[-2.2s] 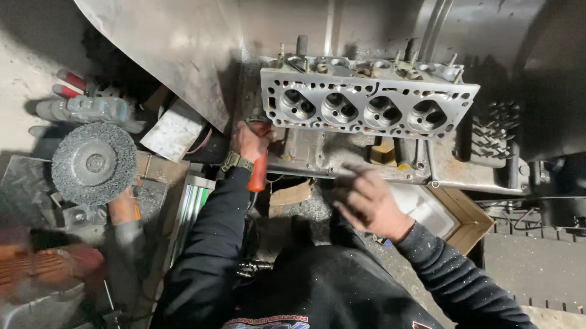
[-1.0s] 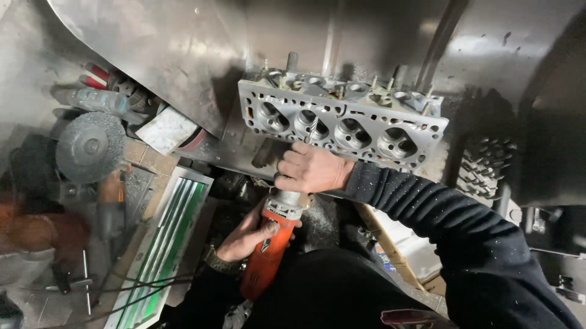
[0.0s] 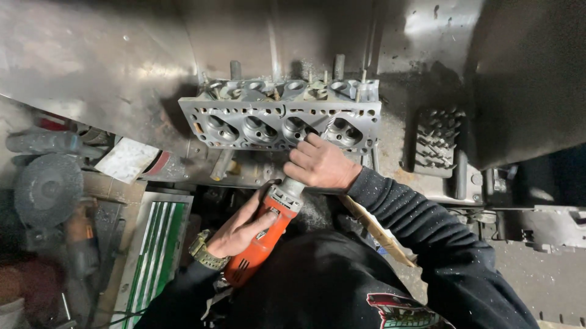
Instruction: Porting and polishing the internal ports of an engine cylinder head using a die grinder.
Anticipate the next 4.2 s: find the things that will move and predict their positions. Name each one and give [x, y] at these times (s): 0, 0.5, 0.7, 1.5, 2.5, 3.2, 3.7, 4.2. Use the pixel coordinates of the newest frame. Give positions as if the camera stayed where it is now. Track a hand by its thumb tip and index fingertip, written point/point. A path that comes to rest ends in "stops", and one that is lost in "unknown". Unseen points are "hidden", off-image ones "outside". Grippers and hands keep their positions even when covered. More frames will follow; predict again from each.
orange die grinder: [276, 217] [294, 208] [297, 207] [309, 215] [316, 217] [334, 231] [334, 244] [318, 246]
left hand: [279, 213]/[283, 179] [302, 204]/[302, 175] [296, 197]/[302, 174] [309, 206]/[307, 180] [330, 215]/[319, 187] [345, 229]/[336, 203] [342, 246]/[329, 214] [334, 245]/[317, 212]
right hand: [284, 167]/[298, 167] [309, 158]/[321, 160] [313, 158]/[324, 160] [324, 166]/[329, 164] [326, 164]/[334, 166] [330, 182]/[336, 178] [324, 196]/[332, 191] [321, 205]/[328, 188]

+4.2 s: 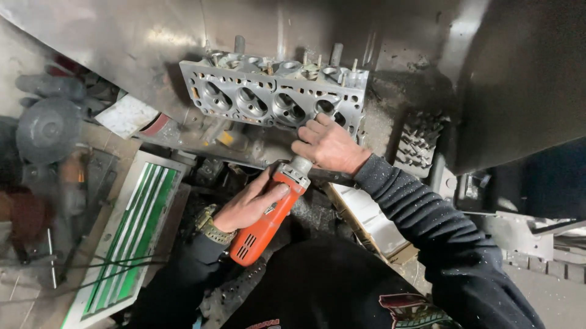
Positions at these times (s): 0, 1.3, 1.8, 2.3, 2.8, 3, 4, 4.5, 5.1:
orange die grinder: [284, 194] [284, 191] [280, 189] [282, 187] [280, 189] [279, 188] [276, 187] [273, 186] [280, 193]
left hand: [296, 187]/[289, 163] [299, 187]/[289, 162] [290, 185]/[285, 161] [289, 182]/[286, 160] [286, 183]/[284, 160] [286, 182]/[284, 160] [281, 179]/[281, 157] [280, 181]/[276, 161] [283, 186]/[276, 163]
right hand: [294, 157]/[305, 146] [292, 155]/[307, 145] [290, 151]/[304, 143] [291, 149]/[303, 142] [288, 152]/[302, 142] [287, 150]/[301, 141] [287, 154]/[298, 140] [281, 149]/[292, 141] [283, 157]/[295, 144]

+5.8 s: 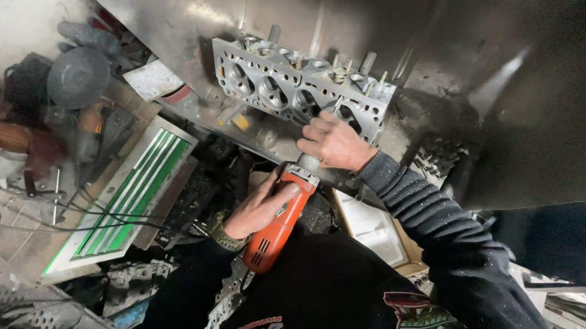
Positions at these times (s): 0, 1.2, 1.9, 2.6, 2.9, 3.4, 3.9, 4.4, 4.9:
orange die grinder: [293, 192] [325, 204] [327, 206] stops
left hand: [301, 187]/[295, 166] [338, 192]/[313, 175] [342, 193]/[319, 172] [341, 198]/[321, 177] [339, 197]/[321, 176] [339, 200]/[321, 178] [346, 200]/[319, 177] [346, 200]/[323, 178] [348, 202]/[314, 182]
right hand: [297, 152]/[306, 145] [312, 155]/[321, 150] [326, 173]/[325, 151] [325, 168]/[329, 153] [319, 164]/[328, 154] [323, 162]/[330, 156] [325, 159]/[334, 156] [323, 154]/[336, 155] [323, 153]/[335, 155]

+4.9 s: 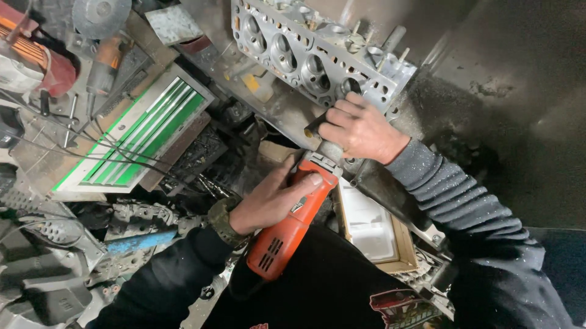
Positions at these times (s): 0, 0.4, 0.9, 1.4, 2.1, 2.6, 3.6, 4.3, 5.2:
orange die grinder: [309, 186] [301, 184] [283, 164] [269, 145] [247, 135] [188, 125] [162, 80] [155, 73] [159, 76]
left hand: [330, 180]/[305, 157] [321, 182]/[306, 155] [285, 161]/[295, 140] [277, 141]/[283, 122] [250, 126]/[264, 118] [190, 121]/[207, 106] [164, 72]/[177, 62] [152, 62]/[170, 49] [154, 63]/[173, 55]
right hand: [316, 127]/[331, 132] [315, 130]/[329, 131] [305, 126]/[326, 123] [297, 115]/[322, 112] [276, 110]/[300, 107] [202, 79]/[227, 81] [186, 46]/[206, 47] [179, 51]/[208, 47] [188, 52]/[214, 50]

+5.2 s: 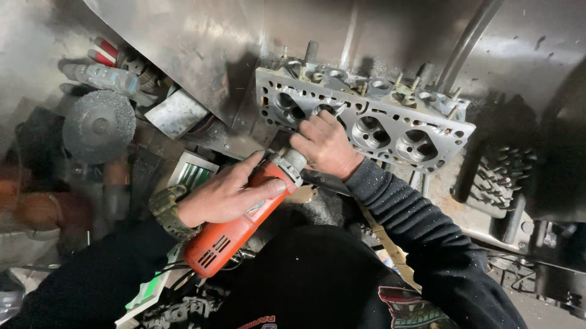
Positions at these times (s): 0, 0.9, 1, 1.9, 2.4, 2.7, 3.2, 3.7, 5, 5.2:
orange die grinder: [267, 189] [279, 200] [280, 200] [281, 204] [284, 205] [286, 204] [288, 209] [277, 199] [242, 164] [242, 161]
left hand: [289, 189]/[272, 161] [300, 191]/[278, 168] [302, 192]/[281, 172] [289, 201]/[289, 179] [291, 200]/[291, 188] [293, 199]/[297, 184] [312, 201]/[283, 181] [294, 192]/[278, 173] [268, 167]/[252, 130] [265, 165]/[250, 130]
right hand: [288, 155]/[301, 141] [289, 160]/[301, 147] [288, 159]/[298, 147] [289, 162]/[297, 150] [290, 164]/[300, 152] [286, 158]/[300, 151] [287, 157]/[299, 154] [282, 154]/[294, 148] [268, 125]/[281, 126] [269, 124]/[281, 123]

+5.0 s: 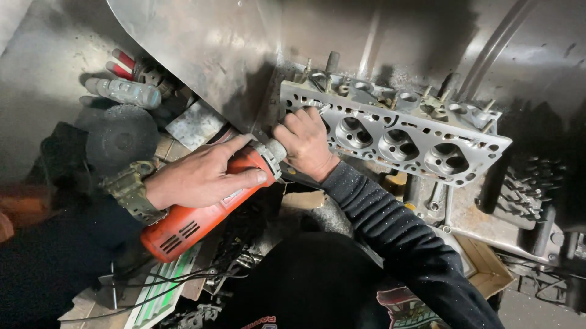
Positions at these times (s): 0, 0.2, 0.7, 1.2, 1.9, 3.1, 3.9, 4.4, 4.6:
orange die grinder: [242, 175] [242, 173] [238, 169] [240, 171] [259, 206] [265, 206] [260, 203] [261, 206] [264, 206]
left hand: [268, 180]/[251, 141] [264, 178]/[249, 141] [262, 174]/[248, 137] [262, 175]/[250, 138] [274, 199]/[267, 183] [283, 194]/[267, 173] [269, 191]/[256, 171] [280, 196]/[258, 176] [279, 201]/[263, 181]
right hand: [267, 136]/[281, 136] [268, 135]/[280, 133] [264, 137]/[280, 130] [262, 137]/[281, 131] [269, 159]/[282, 153] [272, 159]/[286, 150] [270, 159]/[283, 151] stops

